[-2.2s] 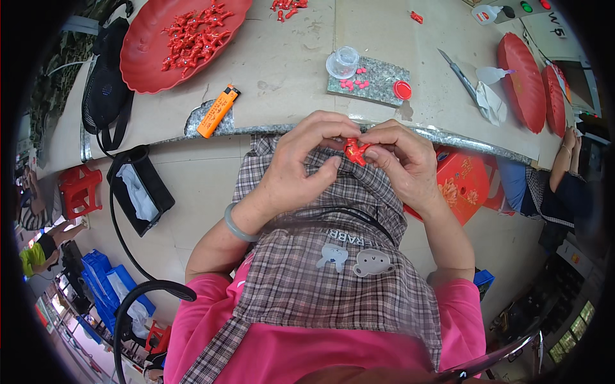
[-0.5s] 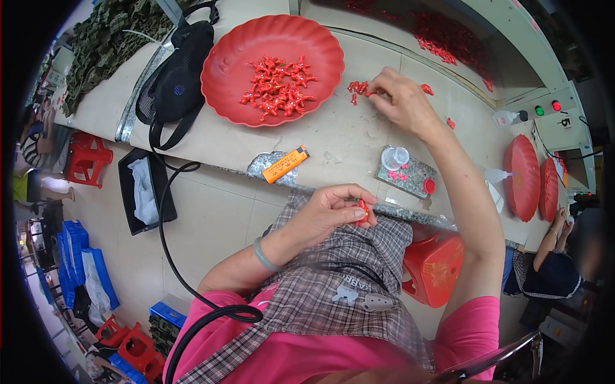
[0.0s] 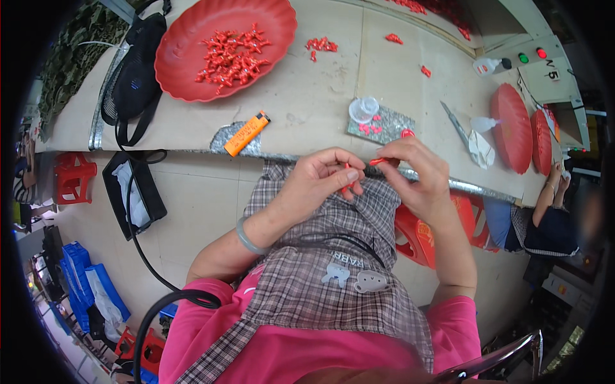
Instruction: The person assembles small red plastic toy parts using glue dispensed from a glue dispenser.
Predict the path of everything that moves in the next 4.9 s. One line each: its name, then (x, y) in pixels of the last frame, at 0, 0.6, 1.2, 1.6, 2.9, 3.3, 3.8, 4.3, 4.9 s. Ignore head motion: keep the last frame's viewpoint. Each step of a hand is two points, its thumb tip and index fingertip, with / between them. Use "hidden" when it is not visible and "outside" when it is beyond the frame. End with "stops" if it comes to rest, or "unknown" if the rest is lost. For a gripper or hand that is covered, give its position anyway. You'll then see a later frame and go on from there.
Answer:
red plastic toy figure: (347, 178) (345, 179) (353, 179) (360, 180) (361, 184) stops
small red toy arm piece: (377, 161) (367, 181) (378, 179) (401, 169) (411, 139) (410, 140) (409, 140) (409, 140) (416, 144)
left hand: (354, 174)/(363, 167) (361, 184)/(361, 179) (360, 184)/(370, 170) (358, 184)/(372, 168) (361, 188)/(368, 180) stops
right hand: (384, 163)/(384, 150) (369, 186)/(374, 177) (381, 181)/(381, 173) (405, 173)/(403, 165) (420, 142)/(417, 137) (421, 143)/(417, 137) (421, 148)/(415, 138) (420, 144)/(416, 136) (425, 144)/(424, 138)

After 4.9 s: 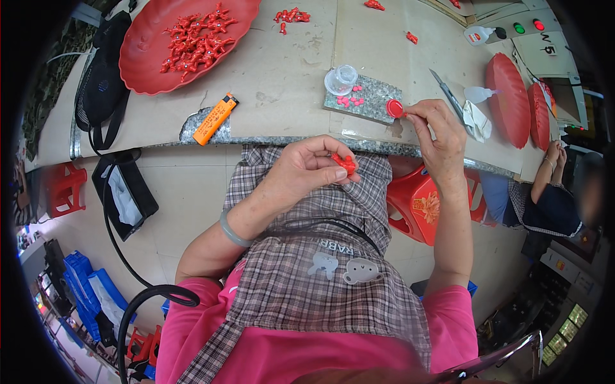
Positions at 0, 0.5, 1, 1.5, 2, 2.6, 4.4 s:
small red toy arm piece: (404, 115) (399, 133) (364, 160) (361, 163) (360, 164) (358, 167) (355, 166)
right hand: (414, 115)/(412, 108) (403, 136)/(401, 126) (368, 165)/(370, 157) (363, 169)/(365, 159) (361, 170)/(365, 159) (360, 170)/(359, 164) (360, 162)/(356, 159)

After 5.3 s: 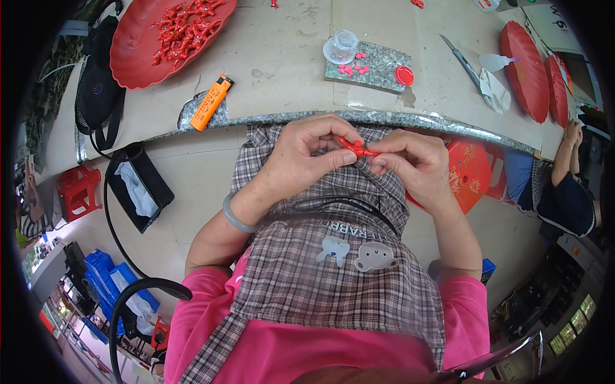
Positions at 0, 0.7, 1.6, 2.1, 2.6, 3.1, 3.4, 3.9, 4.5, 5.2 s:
red plastic toy figure: (356, 148) (357, 159) (348, 171) (347, 171) (346, 170) (347, 170) (347, 170) (350, 172) (370, 173) (366, 155)
small red toy arm piece: (371, 154) (370, 167) (358, 178) (357, 178) (356, 176) (357, 176) (357, 176) (360, 178) hidden hidden
left hand: (353, 157)/(358, 143) (352, 166)/(358, 153) (346, 176)/(352, 164) (343, 177)/(349, 165) (342, 175)/(349, 163) (343, 176)/(349, 164) (343, 177)/(349, 164) (345, 178)/(351, 166) (359, 185)/(364, 173) (356, 172)/(361, 161)
right hand: (375, 159)/(369, 145) (366, 172)/(375, 161) (355, 179)/(366, 174) (351, 180)/(361, 173) unknown

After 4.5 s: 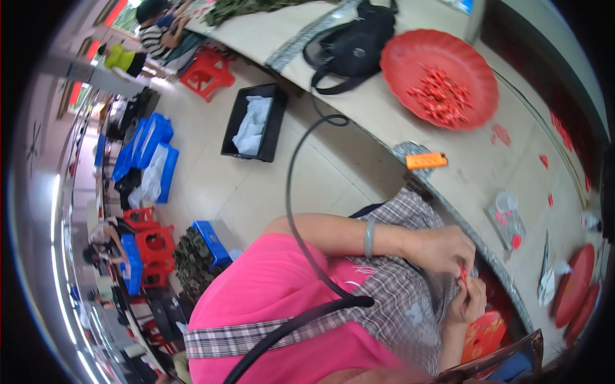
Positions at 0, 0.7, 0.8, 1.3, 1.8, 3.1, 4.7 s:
red plastic toy figure: (463, 275) (468, 262) (469, 263) (468, 264) (467, 265) (458, 252) (462, 249)
left hand: (455, 275)/(463, 271) (460, 267)/(468, 263) (460, 268)/(467, 264) (459, 267)/(468, 264) (459, 269)/(468, 267) (454, 258)/(463, 250) (459, 254)/(466, 248)
right hand: (460, 278)/(467, 276) (469, 271)/(475, 268) (469, 271)/(475, 268) (468, 271)/(475, 269) (468, 273)/(473, 270) (456, 262)/(466, 260) (460, 259)/(470, 256)

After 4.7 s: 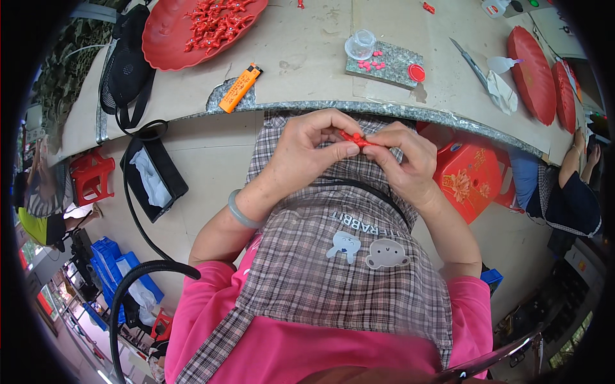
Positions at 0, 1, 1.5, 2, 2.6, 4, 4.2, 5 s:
red plastic toy figure: (357, 139) (351, 140) (359, 149) (352, 144) (219, 36) hidden hidden hidden
red plastic toy torso: hidden hidden hidden hidden outside outside outside (365, 125)
left hand: (356, 147)/(359, 134) (339, 130)/(364, 119) (348, 147)/(355, 139) (340, 143)/(345, 141) (229, 39)/(226, 26) outside outside (368, 136)/(373, 120)
right hand: (364, 149)/(371, 139) (379, 136)/(372, 137) (365, 156)/(372, 141) (364, 153)/(365, 147) (379, 143)/(380, 138) (432, 16)/(431, 9) (426, 14)/(430, 9) (432, 17)/(428, 7)

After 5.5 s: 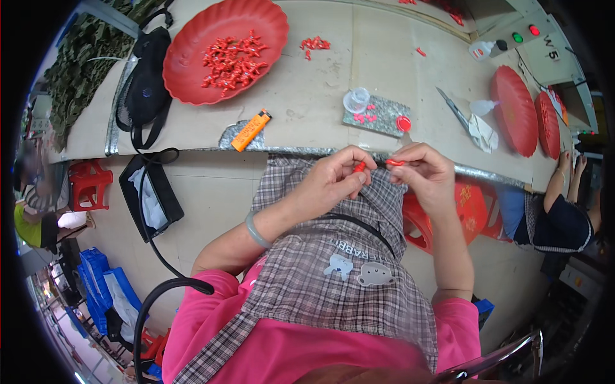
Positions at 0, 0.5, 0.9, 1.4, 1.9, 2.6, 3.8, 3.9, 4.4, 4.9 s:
small red toy leg piece: (395, 162) (378, 178) (372, 175) (382, 171) (406, 147) (407, 125) (409, 128) (411, 129) (412, 130) (378, 165)
left hand: (366, 177)/(373, 169) (369, 184)/(368, 176) (363, 180)/(362, 170) (367, 182)/(375, 168) (363, 180)/(371, 171) (360, 182)/(370, 174) (361, 183)/(370, 173) (362, 181)/(370, 171) (366, 167)/(375, 154) (363, 169)/(368, 156)
right hand: (393, 170)/(393, 158) (378, 186)/(378, 172) (373, 183)/(373, 170) (386, 170)/(385, 165) (409, 148)/(407, 142) (418, 129)/(416, 123) (421, 132)/(420, 125) (420, 132)/(420, 124) (420, 133)/(416, 131) (384, 169)/(383, 163)

